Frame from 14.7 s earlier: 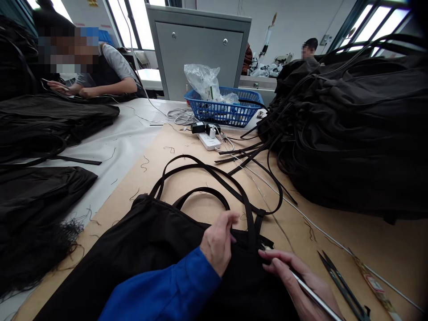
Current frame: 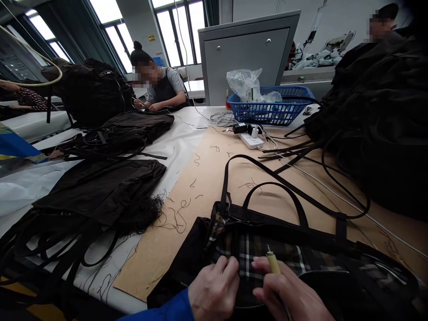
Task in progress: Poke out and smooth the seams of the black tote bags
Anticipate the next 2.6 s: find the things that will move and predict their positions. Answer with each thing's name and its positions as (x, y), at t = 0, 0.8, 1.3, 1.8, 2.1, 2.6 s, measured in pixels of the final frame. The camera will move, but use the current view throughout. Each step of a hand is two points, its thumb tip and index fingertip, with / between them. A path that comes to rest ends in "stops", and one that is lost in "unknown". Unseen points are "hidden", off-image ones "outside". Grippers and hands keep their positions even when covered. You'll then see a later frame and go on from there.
metal rod tool with yellowish tip: hidden (259, 288) (258, 289) (265, 285) (250, 282) (239, 284)
left hand: (234, 280)/(237, 278) (222, 269)/(235, 260) (234, 275)/(239, 267) (226, 280)/(236, 276) (232, 292)/(239, 285) (233, 291)/(234, 298)

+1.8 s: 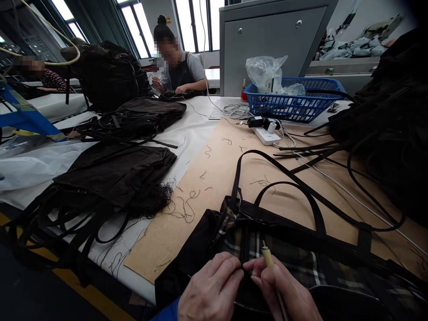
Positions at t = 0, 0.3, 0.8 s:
metal rod tool with yellowish tip: (277, 288) (262, 283) (249, 283)
left hand: (237, 278)/(246, 274) (242, 290)/(249, 283) (243, 289)/(241, 295)
right hand: (261, 279)/(259, 295) (256, 276)/(249, 284) (249, 279)/(236, 285)

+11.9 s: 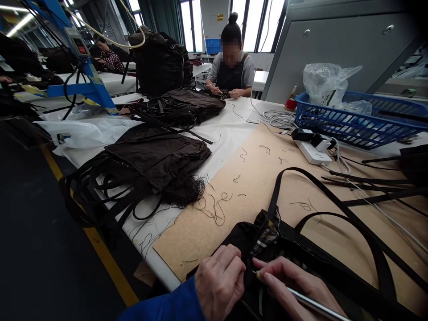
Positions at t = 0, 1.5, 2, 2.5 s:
black tote bag with plaid lining: (308, 272) (308, 272) (314, 274) (338, 302)
metal rod tool with yellowish tip: (304, 299) hidden (316, 297) outside
left hand: (236, 261)/(244, 276) (236, 267)/(244, 281) (204, 221)/(218, 213) (262, 271)/(262, 268)

